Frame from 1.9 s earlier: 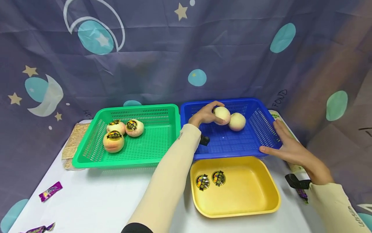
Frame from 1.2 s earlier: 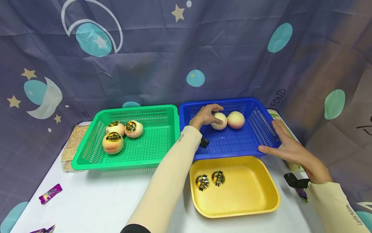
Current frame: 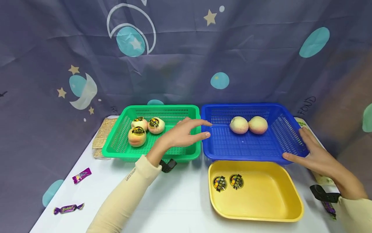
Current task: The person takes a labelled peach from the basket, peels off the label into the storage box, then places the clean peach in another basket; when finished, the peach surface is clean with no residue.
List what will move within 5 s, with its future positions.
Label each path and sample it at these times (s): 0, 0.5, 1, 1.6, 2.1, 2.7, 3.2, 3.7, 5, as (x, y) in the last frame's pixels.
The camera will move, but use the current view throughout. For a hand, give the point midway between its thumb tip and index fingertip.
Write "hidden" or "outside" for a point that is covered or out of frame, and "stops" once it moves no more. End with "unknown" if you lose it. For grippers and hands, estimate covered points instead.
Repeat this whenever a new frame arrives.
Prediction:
left hand: (216, 130) (165, 136) (131, 139) (122, 142) stops

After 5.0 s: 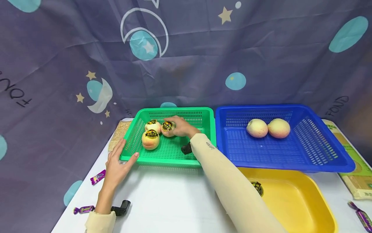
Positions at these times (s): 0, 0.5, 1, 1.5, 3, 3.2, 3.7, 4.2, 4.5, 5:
pink-speckled peach: (169, 129) (169, 132) (172, 128) (176, 121) (194, 188) (195, 192) (195, 192) (198, 195) (199, 194) (202, 195)
black and gold round label: (167, 126) (168, 130) (170, 125) (174, 118) (193, 183) (193, 189) (193, 189) (195, 194) (197, 192) (204, 194)
left hand: (135, 147) (136, 147) (136, 147) (136, 147) (178, 175) (184, 179) (191, 191) (203, 194) (206, 194) (209, 195)
right hand: (170, 127) (170, 133) (173, 127) (176, 121) (195, 188) (195, 193) (195, 194) (201, 196) (203, 194) (206, 193)

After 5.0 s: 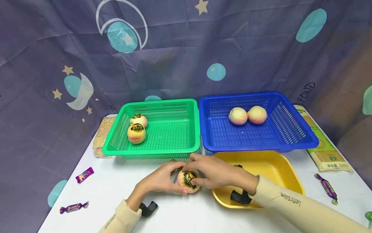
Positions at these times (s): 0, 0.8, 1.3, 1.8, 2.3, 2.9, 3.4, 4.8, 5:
pink-speckled peach: (188, 181) (188, 179) (190, 178) (189, 179) (189, 178) (188, 178) (189, 179) (213, 168) (231, 150)
black and gold round label: (189, 180) (202, 173) (226, 185) (228, 192) stops
left hand: (195, 181) (196, 180) (197, 179) (196, 179) (195, 179) (195, 179) (195, 179) (220, 168) (238, 149)
right hand: (191, 179) (205, 168) (229, 182) (233, 191) (232, 192) (230, 192) (235, 189) (298, 129) (299, 129)

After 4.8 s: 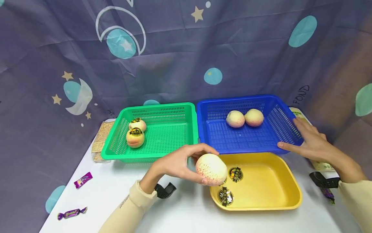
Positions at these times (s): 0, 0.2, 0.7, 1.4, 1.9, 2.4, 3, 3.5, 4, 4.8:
pink-speckled peach: (211, 170) (228, 152) (264, 111) (257, 124) (251, 130) (248, 131) stops
left hand: (218, 169) (235, 150) (271, 109) (265, 124) (260, 130) (259, 130) (260, 124) (241, 122) (180, 126) (119, 142)

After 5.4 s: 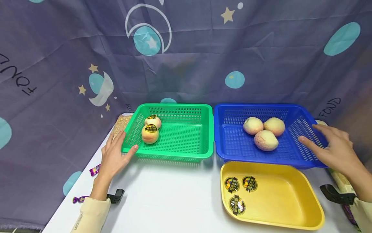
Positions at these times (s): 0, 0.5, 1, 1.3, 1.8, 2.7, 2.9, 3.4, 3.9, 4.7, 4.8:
right hand: (314, 132) (267, 133) (229, 135) (206, 130) (175, 129) (163, 120) (159, 122) (151, 129) (150, 135) (155, 136) (156, 134)

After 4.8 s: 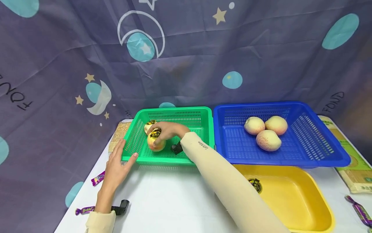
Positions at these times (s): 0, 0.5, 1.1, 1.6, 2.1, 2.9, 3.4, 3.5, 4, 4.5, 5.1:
yellow-orange peach: (156, 140) (156, 133) (171, 145) (185, 173) (196, 196) (199, 193) (200, 194) (200, 194) (201, 194) (198, 193) (198, 192)
black and gold round label: (155, 133) (159, 124) (173, 137) (188, 166) (198, 190) (199, 189) (200, 190) (201, 191) (204, 192) (205, 188) (248, 195)
left hand: (135, 147) (135, 147) (135, 147) (139, 149) (169, 171) (199, 192) (204, 194) (204, 194) (206, 193) (204, 192) (204, 192)
right hand: (155, 139) (156, 131) (169, 145) (184, 173) (195, 197) (199, 193) (199, 196) (198, 195) (201, 191) (209, 184) (250, 193)

